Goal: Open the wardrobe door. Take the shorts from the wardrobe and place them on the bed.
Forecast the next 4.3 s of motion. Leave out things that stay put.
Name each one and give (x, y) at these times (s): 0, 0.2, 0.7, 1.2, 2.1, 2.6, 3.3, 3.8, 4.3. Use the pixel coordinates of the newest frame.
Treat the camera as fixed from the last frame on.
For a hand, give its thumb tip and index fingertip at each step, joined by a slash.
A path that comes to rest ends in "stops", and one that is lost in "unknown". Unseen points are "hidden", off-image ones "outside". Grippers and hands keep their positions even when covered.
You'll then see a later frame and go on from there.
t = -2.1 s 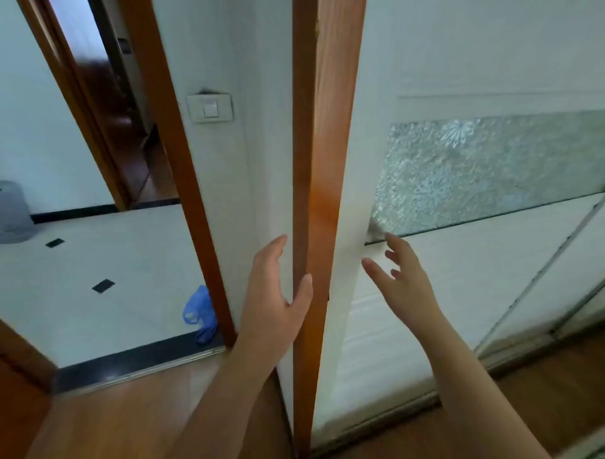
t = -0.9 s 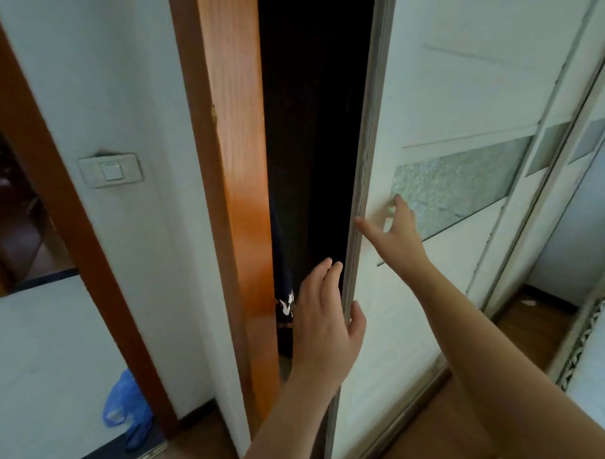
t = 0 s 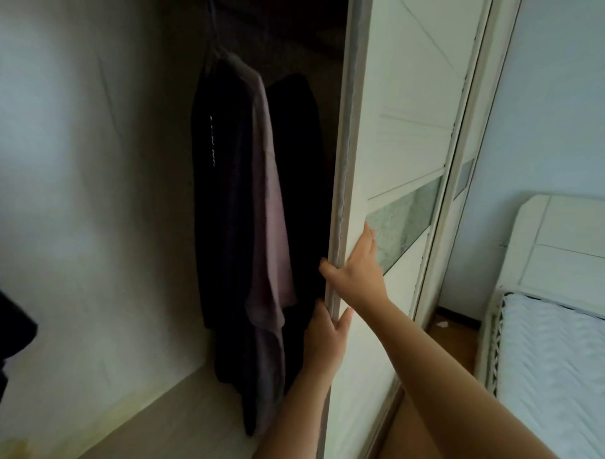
white sliding wardrobe door: (399, 237) (414, 220) (432, 202) (436, 204) (440, 259) stops
navy shorts on a hanger: (13, 331) (13, 331) (13, 331) (13, 331) (13, 331) (13, 331) (13, 331) outside outside
left hand: (348, 307)/(327, 300) (374, 285)/(347, 285) (401, 255)/(373, 268) (396, 259)/(378, 264) (288, 430)/(282, 410) unknown
right hand: (315, 257)/(364, 217) (337, 243)/(378, 208) (370, 224)/(401, 199) (375, 219)/(405, 197) (376, 396)/(374, 386) outside unknown

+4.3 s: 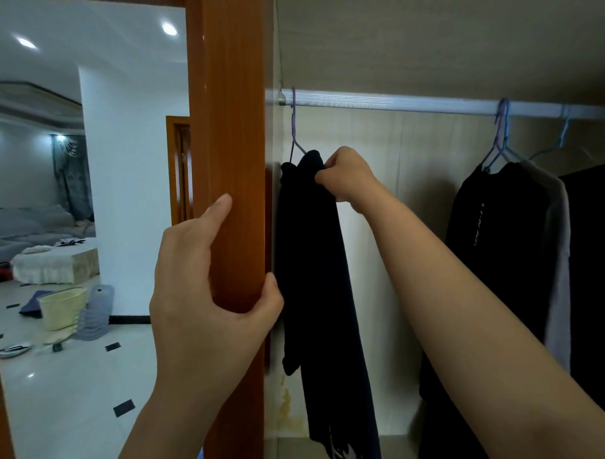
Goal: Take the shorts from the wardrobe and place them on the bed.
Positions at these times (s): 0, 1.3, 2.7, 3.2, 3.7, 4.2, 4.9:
navy shorts on a hanger: (321, 303) outside hidden hidden hidden hidden hidden
left hand: (281, 273)/(231, 190) (264, 322)/(244, 259) unknown
right hand: (318, 171)/(325, 176) (451, 331)/(437, 340) unknown

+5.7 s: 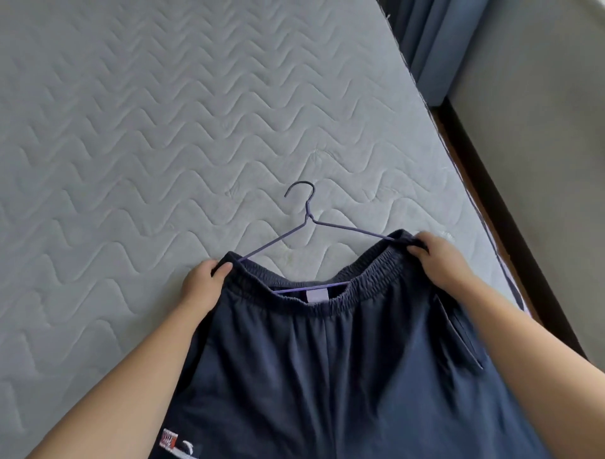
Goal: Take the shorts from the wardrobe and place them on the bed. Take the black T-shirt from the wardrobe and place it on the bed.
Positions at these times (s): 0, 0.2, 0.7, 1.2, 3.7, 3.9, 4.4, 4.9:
navy shorts on a hanger: (331, 383) (329, 359) (321, 336) (335, 378) hidden hidden hidden hidden
left hand: (227, 260)/(222, 265) (226, 255)/(221, 262) (218, 238)/(214, 248) (196, 302)/(185, 289) unknown
right hand: (410, 246)/(410, 247) (396, 231)/(397, 231) (402, 223)/(402, 224) (456, 288)/(462, 272) unknown

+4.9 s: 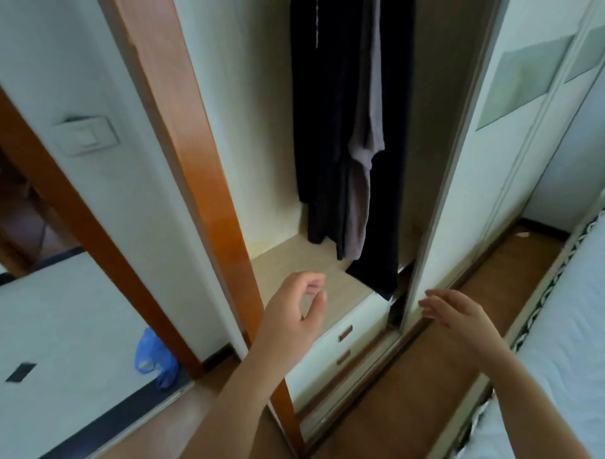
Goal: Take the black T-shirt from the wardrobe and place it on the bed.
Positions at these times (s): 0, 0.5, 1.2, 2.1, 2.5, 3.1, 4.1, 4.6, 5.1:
black Li-Ning T-shirt on a hanger: (323, 123) (323, 123) (323, 123) (334, 95) (329, 85) (399, 160) (481, 351) outside outside
left hand: (327, 290)/(330, 270) (330, 143)/(333, 130) (362, 8)/(350, 5) (310, 27)/(316, 20) (284, 18)/(283, 10) (327, 38)/(312, 31) (429, 241)/(423, 247) (492, 324)/(479, 327) (502, 422)/(486, 418)
right hand: (431, 299)/(422, 293) (415, 119)/(407, 116) outside outside outside (505, 15)/(503, 28) outside outside outside

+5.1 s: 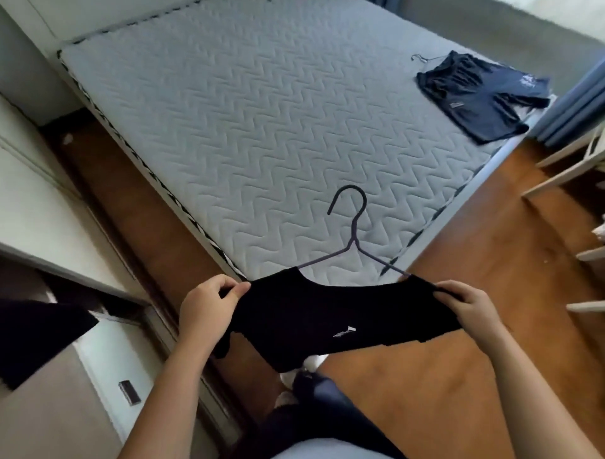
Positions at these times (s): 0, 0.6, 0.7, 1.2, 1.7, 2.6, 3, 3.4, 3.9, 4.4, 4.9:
black Li-Ning T-shirt on a hanger: (326, 317) (403, 367) (425, 369) (549, 355) (519, 256) (466, 178) (450, 177) (439, 174) (398, 167) (380, 184) (385, 188)
left hand: (246, 277)/(242, 290) (429, 297)/(425, 307) (489, 295)/(483, 304) outside (583, 151)/(581, 158) (547, 93)/(558, 93) (494, 97)/(502, 94) (443, 76)/(443, 82) (388, 63)/(386, 71) (358, 101)/(357, 107) (369, 105)/(358, 105)
right hand: (434, 294)/(427, 292) outside outside outside outside (593, 64)/(602, 61) (543, 56)/(553, 49) (501, 42)/(505, 40) (440, 39)/(439, 42) (408, 77)/(407, 79) (412, 81)/(409, 78)

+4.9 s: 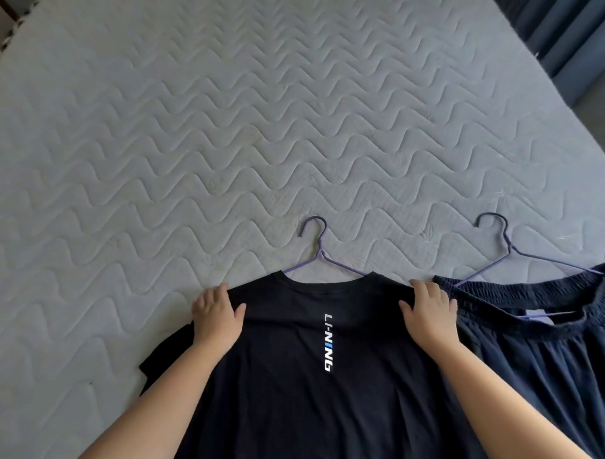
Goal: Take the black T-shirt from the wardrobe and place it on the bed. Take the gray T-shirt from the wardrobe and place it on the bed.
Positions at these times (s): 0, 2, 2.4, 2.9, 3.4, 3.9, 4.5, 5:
black Li-Ning T-shirt on a hanger: (321, 383) (326, 267) (326, 267) hidden hidden hidden hidden hidden

